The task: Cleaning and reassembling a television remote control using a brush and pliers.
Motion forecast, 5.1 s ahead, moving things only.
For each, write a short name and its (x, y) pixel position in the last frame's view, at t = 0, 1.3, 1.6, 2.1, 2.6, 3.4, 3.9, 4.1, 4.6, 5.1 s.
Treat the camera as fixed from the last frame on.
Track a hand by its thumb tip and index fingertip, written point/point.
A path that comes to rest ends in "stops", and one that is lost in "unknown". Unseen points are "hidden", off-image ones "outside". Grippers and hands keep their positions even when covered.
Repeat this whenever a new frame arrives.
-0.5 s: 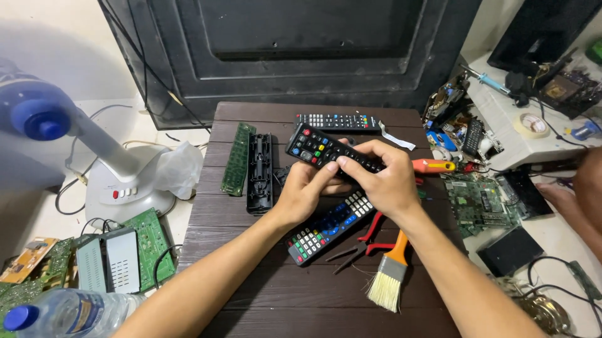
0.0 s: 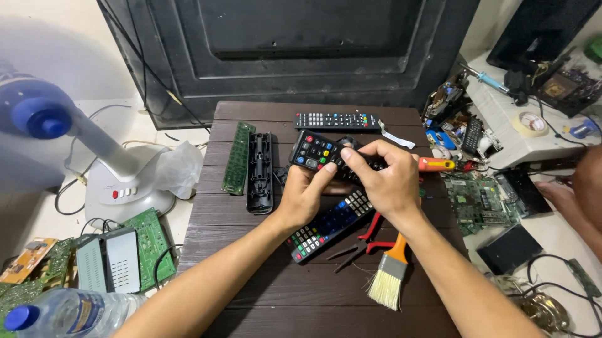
black remote control with colored buttons: (342, 161) (356, 163) (361, 165) (362, 167) (360, 169) (353, 160) (351, 160) (352, 162) (370, 152) (365, 160)
left hand: (334, 161)/(346, 171) (338, 163)/(352, 173) (338, 158)/(346, 139) (329, 157)/(338, 155) (327, 151)/(337, 147) (322, 152)/(318, 123) (328, 155)/(318, 127) (335, 160)/(318, 129) (359, 190)/(323, 151) (358, 195)/(331, 170)
right hand: (345, 153)/(354, 156) (343, 154)/(348, 145) (343, 158)/(354, 147) (348, 155)/(347, 147) (341, 158)/(346, 143) (333, 171)/(333, 136) (335, 173)/(339, 133) (337, 168)/(334, 144) (338, 178)/(343, 134) (350, 172)/(340, 150)

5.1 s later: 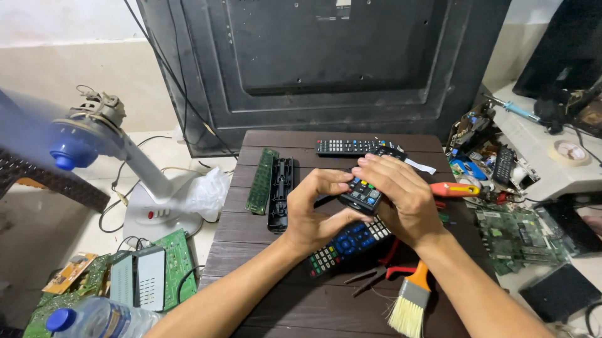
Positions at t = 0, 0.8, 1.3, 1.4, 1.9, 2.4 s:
black remote control with colored buttons: (375, 178) (336, 172) (329, 167) (330, 166) (332, 166) (342, 174)
left hand: (369, 211)/(344, 187) (284, 162)/(287, 142) (319, 164)/(317, 140) (321, 165)/(319, 140) (336, 173)/(322, 140) (343, 184)/(337, 148)
right hand: (361, 189)/(352, 169) (358, 193)/(358, 164) (351, 199)/(346, 166) (352, 199)/(346, 166) (347, 202)/(339, 191) (359, 198)/(358, 201)

